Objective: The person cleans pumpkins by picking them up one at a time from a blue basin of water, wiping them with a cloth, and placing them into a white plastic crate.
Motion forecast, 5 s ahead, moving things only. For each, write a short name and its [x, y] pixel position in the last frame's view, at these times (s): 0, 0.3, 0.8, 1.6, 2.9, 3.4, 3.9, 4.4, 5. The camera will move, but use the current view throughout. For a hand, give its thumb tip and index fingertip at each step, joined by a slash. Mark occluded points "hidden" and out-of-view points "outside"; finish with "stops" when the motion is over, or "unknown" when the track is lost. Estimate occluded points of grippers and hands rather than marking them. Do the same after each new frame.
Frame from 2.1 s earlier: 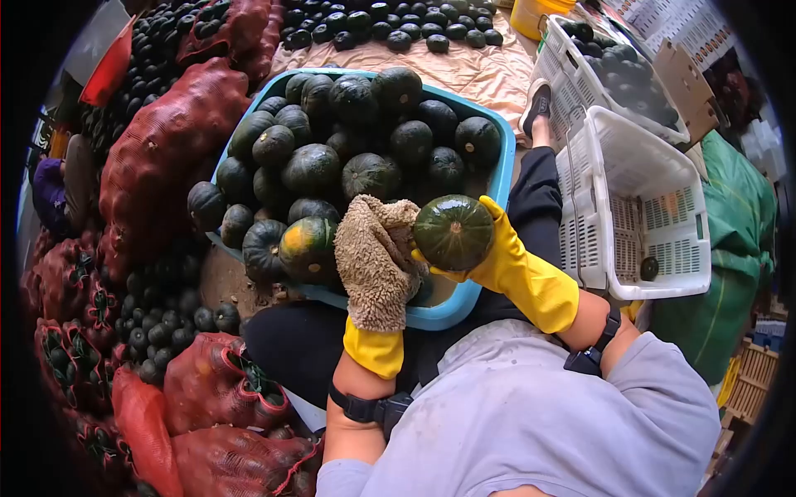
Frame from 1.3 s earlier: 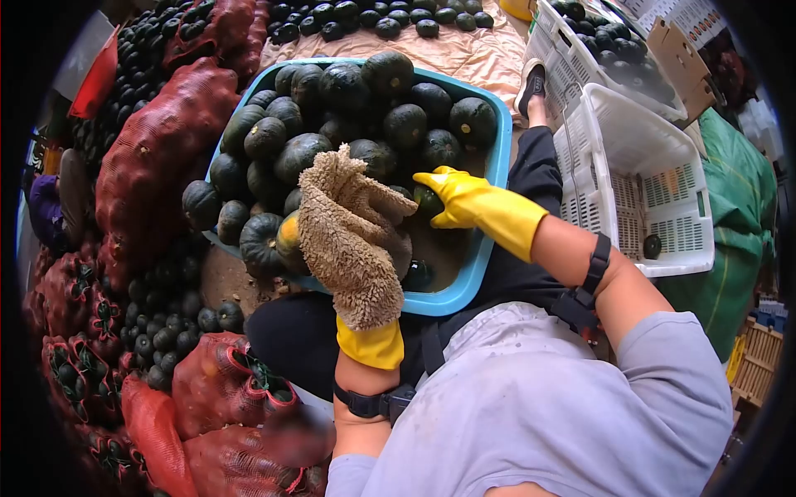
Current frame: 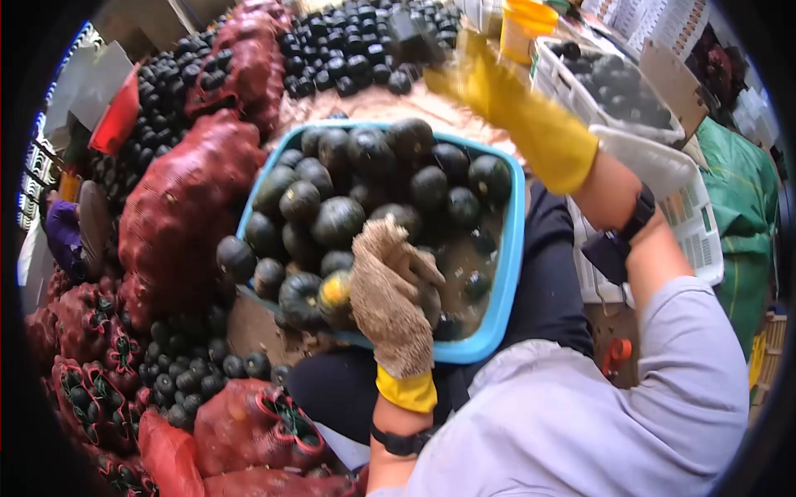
beige fuzzy cloth: [393, 296] [395, 293] [404, 293] [430, 289] [399, 305] [413, 305] [412, 295] [396, 284] [392, 288]
dark green pumpkin: [475, 286] [475, 286] [469, 264] [454, 221] [440, 277] [433, 261] [477, 249] [463, 267] [475, 286]
left hand: [419, 261]/[402, 226] [384, 261]/[388, 226] [395, 257]/[394, 229] [476, 264]/[444, 215] [449, 283]/[419, 244] [450, 260]/[417, 233] [437, 256]/[441, 231] [384, 245]/[388, 224] [388, 253]/[399, 233]
right hand: [450, 123]/[428, 114] [463, 240]/[454, 231] [457, 252]/[445, 256] [423, 236]/[437, 193] [441, 283]/[431, 244] [434, 275]/[443, 226] [470, 257]/[469, 213] [464, 294]/[451, 259] [453, 235]/[454, 223]

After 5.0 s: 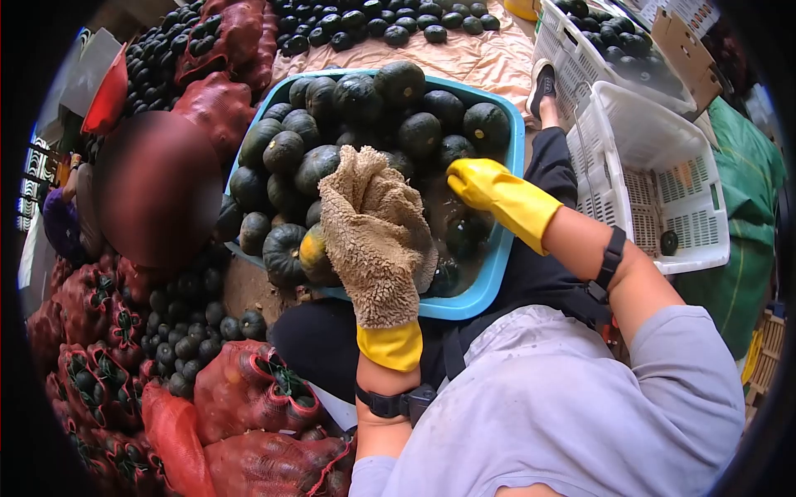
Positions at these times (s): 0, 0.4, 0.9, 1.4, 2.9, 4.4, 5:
beige fuzzy cloth: [373, 236] [377, 235] [375, 236] [363, 227] [388, 228] [408, 266] [404, 248]
dark green pumpkin: [465, 235] [464, 234] [455, 210] [441, 207] hidden hidden hidden
left hand: [368, 197]/[381, 176] [356, 194]/[371, 173] [346, 193]/[365, 170] [339, 169]/[361, 148] [403, 193]/[389, 164] [440, 210]/[412, 187] [443, 226]/[431, 176]
right hand: [447, 184]/[449, 172] [480, 254]/[454, 238] [464, 205]/[458, 190] [459, 191]/[441, 199] [480, 236]/[471, 226] [419, 180]/[411, 158] [431, 245]/[419, 185]

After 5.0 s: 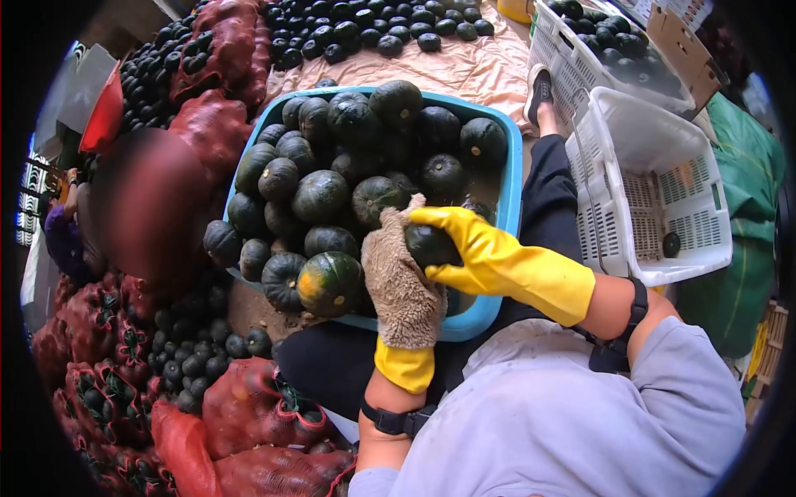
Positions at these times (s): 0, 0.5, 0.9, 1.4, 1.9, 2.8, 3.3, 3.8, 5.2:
beige fuzzy cloth: [400, 280] [389, 285] [398, 280] [416, 278] [418, 265] [403, 274] [394, 283] [396, 282] [400, 274]
dark green pumpkin: [430, 245] [424, 259] [428, 250] [693, 155] [679, 211] stops
dark green pumpkin: [443, 174] [443, 174] [443, 174] [443, 174] [431, 187] [427, 251] [418, 264] [413, 252] [445, 173]
left hand: [440, 256]/[425, 207] [450, 255]/[422, 210] [442, 238]/[428, 206] [452, 261]/[448, 252] [443, 226]/[436, 219] [440, 253]/[430, 226] [447, 266]/[412, 225] [431, 251]/[401, 222] [455, 277]/[419, 227]
right hand: [428, 274]/[414, 214] [423, 274]/[415, 214] [423, 249]/[424, 212] [651, 144]/[617, 108] [429, 202]/[423, 175] [421, 246]/[405, 230] [426, 261]/[414, 234] [424, 239]/[425, 217] [447, 188]/[435, 160]

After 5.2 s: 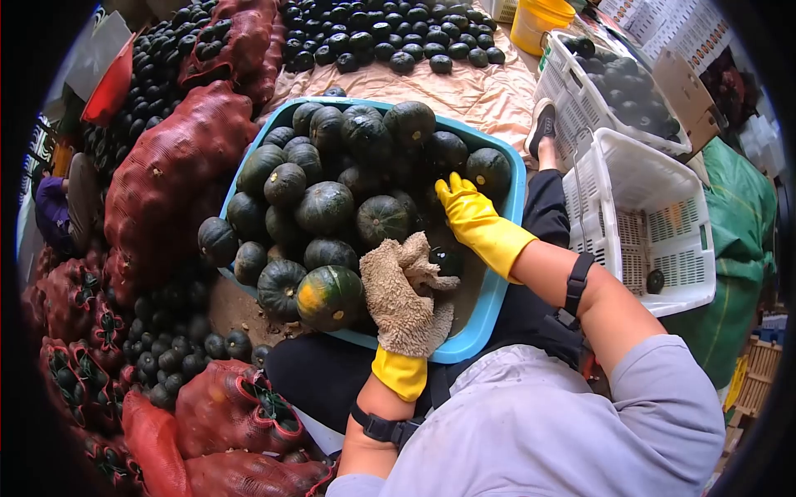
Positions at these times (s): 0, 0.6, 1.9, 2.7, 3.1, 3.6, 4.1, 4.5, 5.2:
beige fuzzy cloth: [403, 294] [406, 293] [413, 293] [406, 301] [395, 304] [393, 310] [400, 309] stops
dark green pumpkin: hidden hidden [435, 283] [430, 271] [429, 278] [425, 280] [421, 259] [426, 258] [426, 264]
left hand: [456, 301]/[427, 251] [448, 292]/[419, 243] [464, 284]/[440, 233] [462, 293]/[446, 239] [456, 300]/[427, 249] [453, 297]/[427, 254] [456, 283]/[410, 239] [450, 285]/[415, 241] [445, 282]/[416, 243]
right hand: [448, 213]/[439, 184] [455, 191]/[444, 197] [432, 296]/[425, 254] [417, 278]/[414, 254] [426, 297]/[414, 245] [428, 277]/[418, 253] [417, 280]/[423, 237] [419, 280]/[424, 242] [419, 286]/[422, 234]

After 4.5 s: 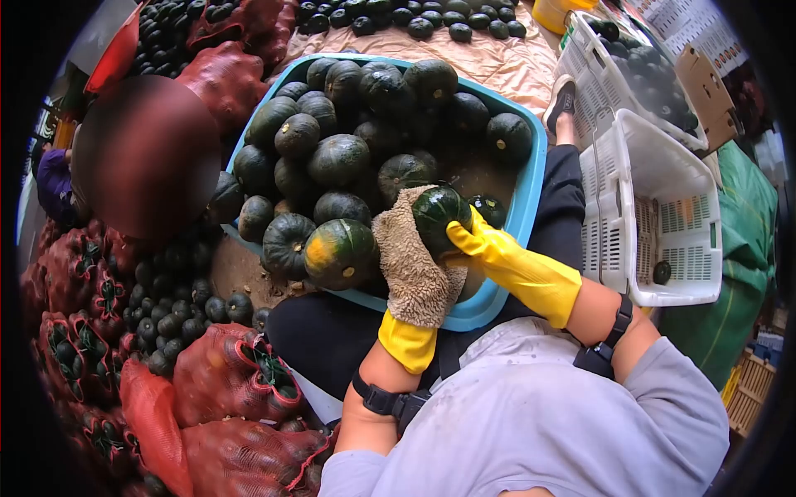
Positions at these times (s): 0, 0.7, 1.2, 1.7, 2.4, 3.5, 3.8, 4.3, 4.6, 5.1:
beige fuzzy cloth: [413, 263] [415, 268] [408, 276] [428, 266] [441, 251] [436, 268] [424, 266] [418, 263] [416, 263] [424, 260]
dark green pumpkin: [442, 220] [441, 225] [428, 248] [618, 160] [639, 273] stops
dark green pumpkin: [486, 211] [486, 211] [486, 211] [486, 211] [472, 208] [462, 225] [457, 236] [448, 224] [446, 228] [458, 226]
left hand: [469, 247]/[435, 197] [464, 243]/[436, 198] [467, 269]/[454, 224] [477, 277]/[439, 215] [486, 240]/[469, 201] [486, 254]/[461, 197] [481, 253]/[461, 200] [477, 247]/[450, 196] [474, 258]/[452, 201] [466, 223]/[450, 200]
right hand: [436, 239]/[441, 202] [437, 245]/[442, 192] [437, 297]/[433, 203] [637, 164]/[608, 143] [463, 229]/[463, 187] [460, 197]/[455, 171] [444, 250]/[437, 202] [455, 214]/[446, 202] [451, 228]/[437, 198] [438, 246]/[452, 191]

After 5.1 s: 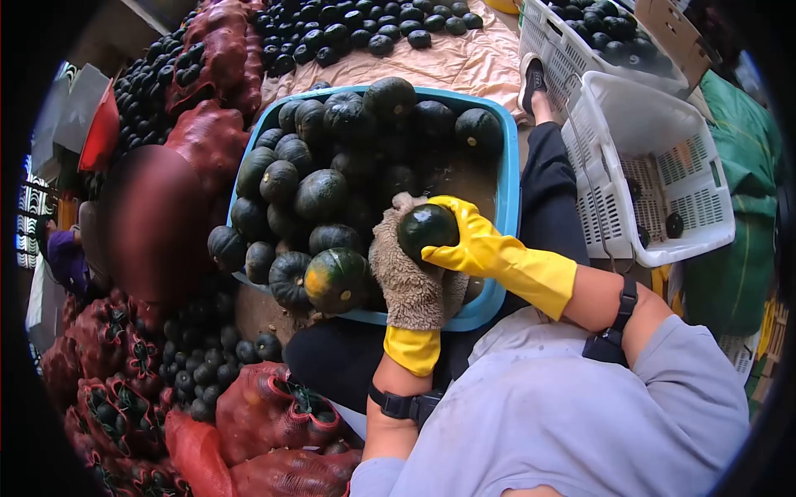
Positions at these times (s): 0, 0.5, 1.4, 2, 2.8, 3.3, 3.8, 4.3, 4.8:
beige fuzzy cloth: [410, 271] [429, 276] [421, 263] [408, 259] [403, 273] [394, 276] [394, 273] [399, 266] [405, 274]
dark green pumpkin: [428, 234] [691, 131] [616, 148] hidden hidden hidden hidden hidden hidden
dark green pumpkin: hidden [477, 226] [429, 199] [424, 223] [421, 228] [419, 246] [422, 244] [418, 230] [463, 196]
left hand: [443, 228]/[423, 209] [464, 262]/[443, 227] [464, 219]/[429, 186] [444, 234]/[408, 195] [449, 248]/[406, 208] [448, 253]/[398, 208] [447, 254]/[409, 213] [450, 243]/[398, 194] [454, 272]/[403, 225]
right hand: [423, 255]/[427, 200] [521, 136]/[507, 120] [414, 219]/[423, 172] [414, 226]/[405, 187] [420, 246]/[426, 197] [428, 266]/[409, 219] [432, 259]/[408, 205] [414, 246]/[420, 203] [470, 185]/[451, 182]

